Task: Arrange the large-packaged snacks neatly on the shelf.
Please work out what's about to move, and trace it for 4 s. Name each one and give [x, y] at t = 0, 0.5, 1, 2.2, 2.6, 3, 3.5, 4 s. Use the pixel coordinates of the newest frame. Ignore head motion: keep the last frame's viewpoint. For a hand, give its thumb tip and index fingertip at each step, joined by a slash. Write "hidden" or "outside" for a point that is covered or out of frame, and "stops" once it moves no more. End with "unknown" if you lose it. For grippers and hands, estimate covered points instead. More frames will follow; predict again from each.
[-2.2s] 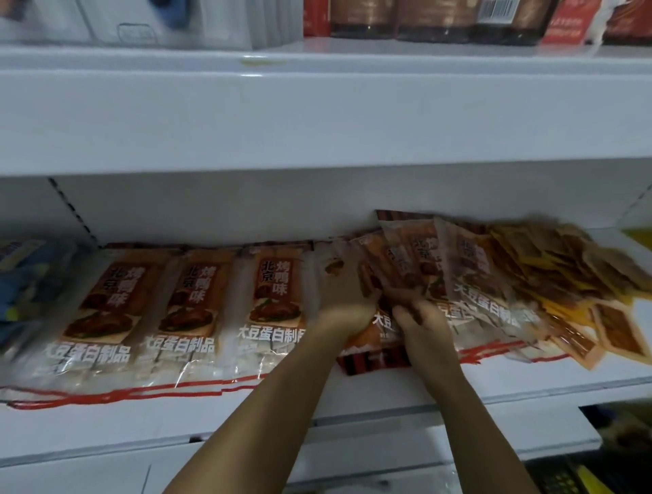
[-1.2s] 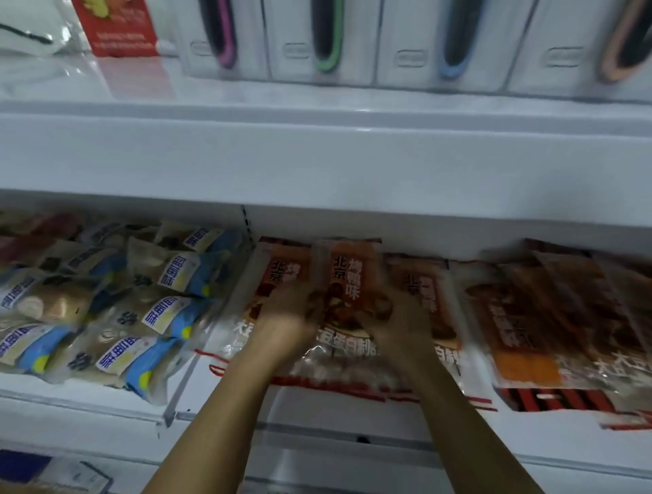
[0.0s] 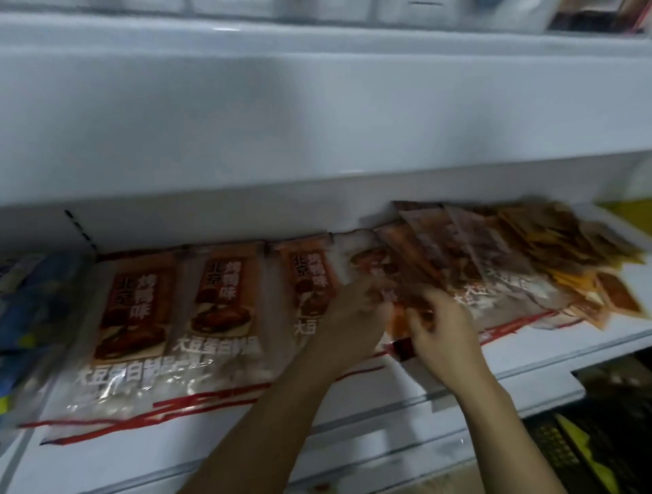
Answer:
large roast-duck flavor soy snack packet: [379, 285] [390, 284] [402, 281] [361, 324] [333, 295] [321, 295] [307, 300] [307, 300]
left hand: [389, 304]/[399, 288] [368, 293]/[363, 276] [388, 271]/[384, 255] [311, 247]/[322, 208] [298, 287]/[291, 274] [290, 294]/[287, 288] [280, 297]/[263, 280] [339, 264]/[341, 254]
right hand: [407, 315]/[402, 292] [395, 335]/[391, 309] [432, 303]/[415, 294] [374, 288]/[362, 263] [360, 281]/[351, 275] [344, 275]/[343, 270] [343, 286]/[349, 266] [400, 276]/[395, 250]

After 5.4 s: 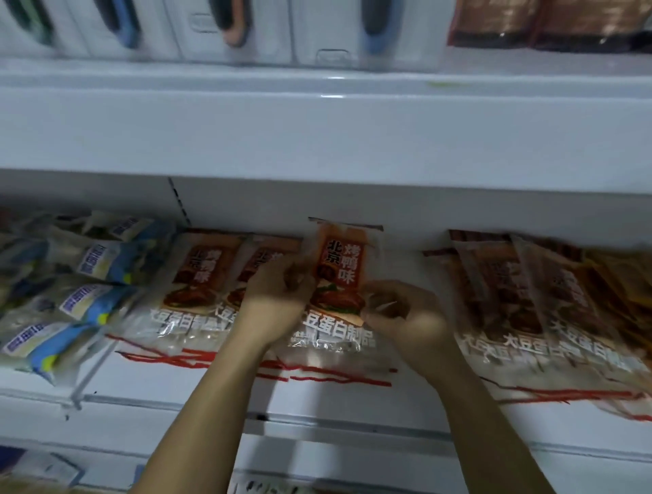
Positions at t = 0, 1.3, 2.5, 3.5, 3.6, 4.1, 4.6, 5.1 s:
large roast-duck flavor soy snack packet: [338, 297] [175, 277] stops
large roast-duck flavor soy snack packet: hidden [438, 303] [478, 291] [255, 290] [253, 290] [246, 291] stops
large roast-duck flavor soy snack packet: hidden hidden hidden [445, 307] [445, 307] [445, 307] [491, 309] [495, 309]
left hand: [309, 274]/[314, 266] [264, 271]/[271, 267] [442, 283]/[441, 271] [236, 276]/[235, 271] [231, 276]/[231, 254] [215, 269]/[211, 254] [466, 317]/[460, 300] [475, 302]/[467, 291]
right hand: [364, 314]/[362, 294] [318, 293]/[321, 270] [504, 277]/[503, 261] [272, 289]/[266, 282] [265, 292]/[260, 295] [261, 292]/[256, 287] [517, 311]/[519, 271] [528, 329]/[524, 315]

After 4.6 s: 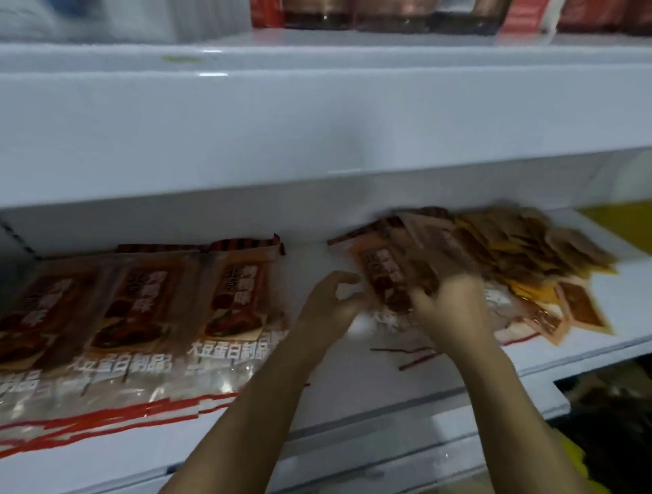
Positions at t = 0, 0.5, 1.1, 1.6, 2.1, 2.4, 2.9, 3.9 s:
large roast-duck flavor soy snack packet: [389, 285] [397, 282] [276, 316] [243, 310] stops
large roast-duck flavor soy snack packet: hidden hidden [401, 290] [401, 290] [404, 287] [406, 287] [408, 284] [55, 330]
left hand: [372, 297]/[366, 281] [379, 280]/[371, 271] [239, 310]/[245, 295] [213, 284]/[212, 257] [406, 284]/[369, 263] [392, 298]/[360, 278] [395, 279]/[388, 264] [2, 326]/[13, 315]
right hand: [411, 282]/[408, 244] [425, 294]/[422, 281] [307, 303]/[310, 277] [285, 298]/[283, 286] [432, 319]/[429, 301] [431, 319]/[428, 304] [427, 311]/[426, 302] [68, 322]/[65, 304]

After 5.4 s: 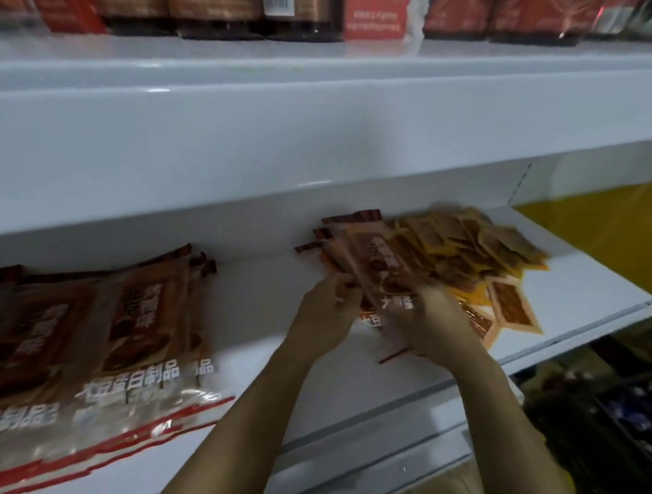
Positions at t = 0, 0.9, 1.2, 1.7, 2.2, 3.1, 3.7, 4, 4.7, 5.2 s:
large roast-duck flavor soy snack packet: [385, 280] [178, 318] [73, 350] [41, 362] [23, 358] stops
large roast-duck flavor soy snack packet: hidden [385, 277] [385, 277] [385, 277] [385, 277] [364, 285] [193, 322] [138, 335] [125, 338] [125, 338]
left hand: [359, 289]/[360, 283] [125, 315]/[116, 295] [25, 345]/[32, 335] [3, 361]/outside [84, 323]/[82, 316] [358, 309]/[356, 284] [164, 361]/[161, 318] [124, 363]/[104, 326] [321, 318]/[317, 290] [362, 291]/[367, 278]
right hand: [381, 308]/[389, 291] [197, 308]/[186, 293] [54, 353]/[38, 334] [11, 375]/[10, 340] [201, 317]/[199, 300] [406, 293]/[408, 266] [224, 334]/[215, 290] [153, 342]/[138, 316] [368, 318]/[379, 286] [377, 316]/[373, 300]

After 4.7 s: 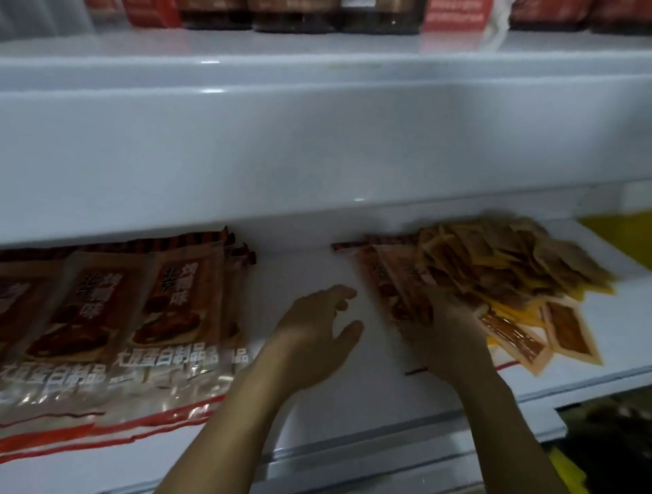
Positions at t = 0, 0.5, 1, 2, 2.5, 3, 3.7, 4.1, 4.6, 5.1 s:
large roast-duck flavor soy snack packet: [423, 295] [439, 296] [423, 312] [150, 321] [173, 316] [185, 300] stops
large roast-duck flavor soy snack packet: [385, 290] [385, 290] [385, 290] [385, 290] [385, 290] [382, 295] [409, 315] [345, 289] [87, 318] [89, 323]
left hand: [360, 321]/[357, 291] [404, 297]/[409, 284] [403, 295]/[407, 284] [129, 307]/[141, 287] [150, 319]/[161, 292] [275, 290]/[271, 266] [389, 307]/[377, 291] [318, 278]/[312, 261] [65, 314]/[74, 291] [69, 318]/[79, 299]
right hand: [407, 326]/[421, 294] [417, 325]/[413, 308] [447, 306]/[449, 285] [141, 317]/[131, 298] [171, 309]/[178, 294] [350, 304]/[365, 295] [423, 299]/[422, 277] [371, 264]/[366, 247] [71, 318]/[97, 311] [99, 326]/[79, 295]

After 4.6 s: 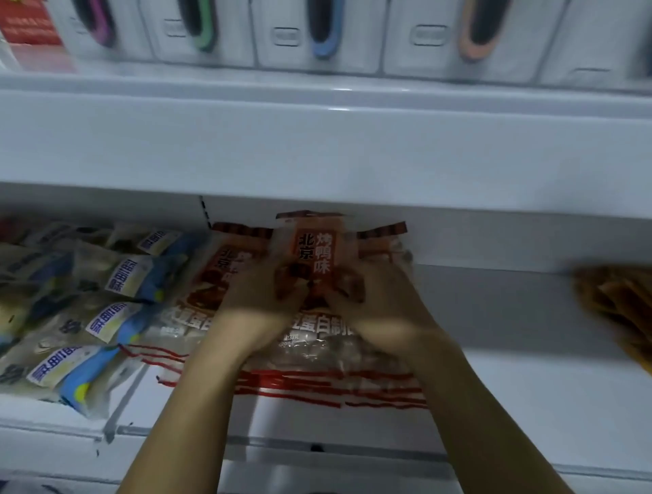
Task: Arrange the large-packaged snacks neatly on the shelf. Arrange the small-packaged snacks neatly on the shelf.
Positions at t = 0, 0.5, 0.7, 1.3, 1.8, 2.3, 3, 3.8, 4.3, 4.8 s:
large roast-duck flavor soy snack packet: [316, 290] [295, 295] [297, 296] [302, 293] stops
bunch of small yellow snack packets: hidden hidden hidden [618, 299] [618, 299] [626, 292] [574, 299] [490, 320] [484, 329] [483, 330]
small yellow snack packet: hidden hidden hidden hidden hidden hidden outside [596, 287] [509, 279] [439, 272]
left hand: [305, 283]/[306, 266] [289, 287]/[288, 273] [291, 284]/[288, 273] [571, 352]/[551, 310] [619, 343]/[599, 324] outside [609, 317]/[601, 312] [531, 340]/[500, 319] [522, 357]/[484, 333] [520, 358]/[487, 332]
right hand: [325, 288]/[330, 286] [316, 299]/[300, 270] [333, 294]/[315, 268] [646, 377]/[650, 349] outside outside outside [607, 287]/[621, 291] unknown

